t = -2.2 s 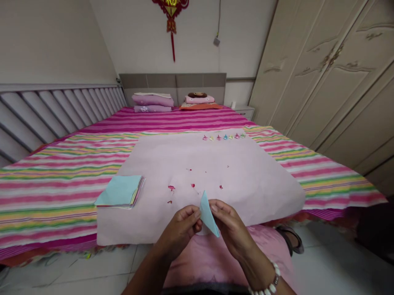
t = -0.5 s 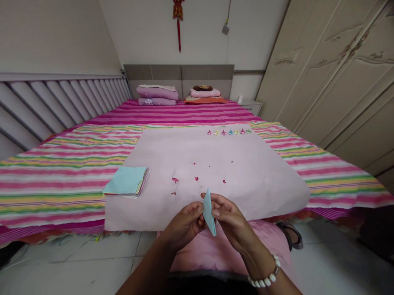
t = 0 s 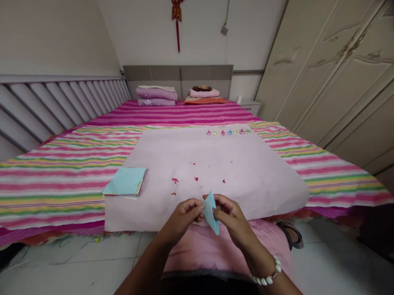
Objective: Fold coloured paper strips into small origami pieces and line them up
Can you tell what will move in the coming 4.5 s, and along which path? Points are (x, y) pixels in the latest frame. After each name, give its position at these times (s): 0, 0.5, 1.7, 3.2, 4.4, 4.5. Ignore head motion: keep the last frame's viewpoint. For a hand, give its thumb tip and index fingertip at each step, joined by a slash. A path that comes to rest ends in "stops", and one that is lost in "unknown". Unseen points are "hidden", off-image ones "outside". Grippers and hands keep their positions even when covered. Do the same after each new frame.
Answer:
light blue folded origami paper: (211, 213) (212, 203) (210, 207) (206, 194) (212, 201) (211, 201)
left hand: (204, 205)/(204, 213) (208, 205)/(200, 190) (210, 214)/(210, 195) (205, 200)/(203, 209) (201, 200)/(202, 207) (207, 207)/(206, 199)
right hand: (209, 209)/(203, 198) (211, 199)/(207, 202) (214, 204)/(209, 199) (208, 203)/(210, 208) (211, 204)/(212, 211) (211, 205)/(211, 213)

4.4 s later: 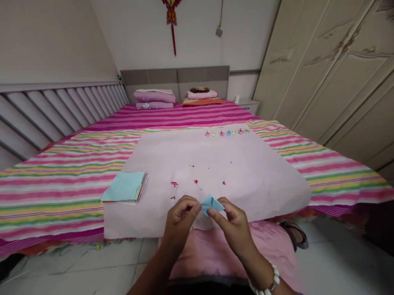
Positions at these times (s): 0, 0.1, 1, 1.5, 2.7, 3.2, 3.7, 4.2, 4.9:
light blue folded origami paper: (212, 205) (211, 205) (207, 205) (206, 209) (204, 213) (207, 209) (207, 209) (205, 203) (206, 209)
left hand: (200, 204)/(202, 211) (207, 211)/(206, 203) (204, 211)/(197, 203) (206, 214)/(205, 208) (205, 215)/(203, 213) (208, 212)/(203, 202) (203, 202)/(204, 212) (204, 204)/(203, 218) (191, 200)/(199, 198)
right hand: (210, 208)/(212, 215) (211, 209)/(211, 218) (208, 211)/(210, 195) (209, 213)/(207, 202) (214, 217)/(209, 215) (208, 211)/(212, 218) (211, 205)/(213, 215) (220, 203)/(210, 194) (212, 208)/(213, 211)

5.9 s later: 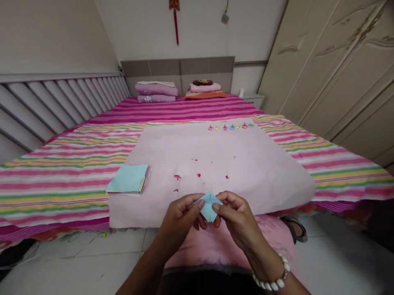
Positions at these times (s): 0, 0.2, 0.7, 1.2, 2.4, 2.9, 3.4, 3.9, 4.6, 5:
light blue folded origami paper: (210, 207) (210, 205) (209, 205) (208, 207) (213, 209) (209, 209) (214, 216) (215, 218) (218, 216) (218, 212)
left hand: (205, 202)/(212, 196) (196, 198)/(210, 195) (203, 203)/(210, 202) (202, 200)/(205, 206) (210, 207)/(210, 204) (204, 205)/(204, 205) (205, 208)/(210, 211) (208, 214)/(216, 222) (218, 229)/(222, 233) (219, 210)/(216, 216)
right hand: (213, 206)/(214, 206) (215, 203)/(216, 203) (214, 203)/(214, 204) (211, 205)/(211, 206) (212, 208)/(216, 211) (214, 207)/(211, 204) (220, 212)/(220, 209) (222, 216)/(220, 216) (217, 214)/(220, 217) (218, 210)/(221, 213)

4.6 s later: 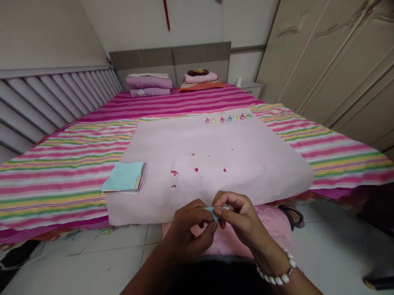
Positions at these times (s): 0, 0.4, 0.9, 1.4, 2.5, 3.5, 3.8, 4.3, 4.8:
light blue folded origami paper: (214, 211) (215, 207) (211, 206) (210, 202) (213, 204) (208, 200) (210, 203) (209, 205) (208, 196)
left hand: (215, 225)/(218, 229) (216, 205)/(213, 211) (207, 197)/(205, 210) (210, 198)/(209, 202) (209, 204)/(206, 214) (210, 200)/(216, 206) (209, 201)/(214, 193) (207, 195)/(209, 194) (206, 193)/(200, 180)
right hand: (213, 210)/(216, 212) (214, 205)/(218, 208) (213, 200)/(216, 205) (211, 199)/(214, 202) (214, 197)/(216, 206) (212, 199)/(205, 200) (213, 200)/(208, 197) (216, 202)/(209, 203) (206, 201)/(209, 199)

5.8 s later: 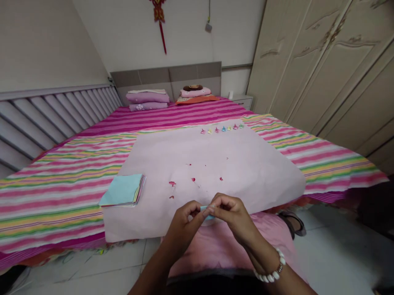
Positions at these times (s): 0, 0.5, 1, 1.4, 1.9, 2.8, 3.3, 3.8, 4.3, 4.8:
left hand: (208, 209)/(204, 220) (205, 206)/(206, 220) (202, 208)/(199, 202) (205, 216)/(198, 211) (206, 215)/(206, 211) (206, 210)/(205, 215) (208, 215)/(202, 213) (209, 213)/(207, 209) (203, 205)/(205, 214) (204, 212)/(204, 223)
right hand: (208, 207)/(212, 213) (209, 201)/(210, 208) (209, 210)/(210, 203) (206, 215)/(210, 209) (206, 215)/(208, 210) (208, 213)/(209, 212) (209, 211)/(207, 202) (207, 209)/(209, 197) (209, 207)/(209, 195) (212, 216)/(203, 203)

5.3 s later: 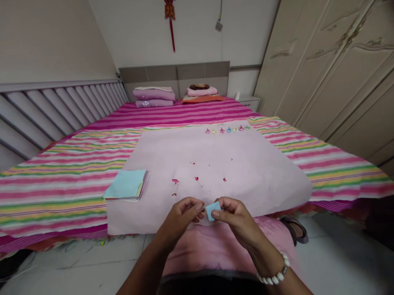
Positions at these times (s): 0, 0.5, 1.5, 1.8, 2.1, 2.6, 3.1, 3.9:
left hand: (205, 205)/(205, 208) (208, 209)/(207, 210) (214, 217)/(209, 207) (212, 215)/(207, 209) (210, 211)/(209, 214) (208, 207)/(211, 214) (209, 205)/(208, 211) (209, 216)/(211, 215)
right hand: (212, 212)/(215, 213) (209, 212)/(209, 208) (212, 215)/(212, 204) (212, 220)/(212, 208) (212, 214)/(211, 209) (216, 204)/(215, 214) (213, 202)/(212, 209) (217, 217)/(218, 217)

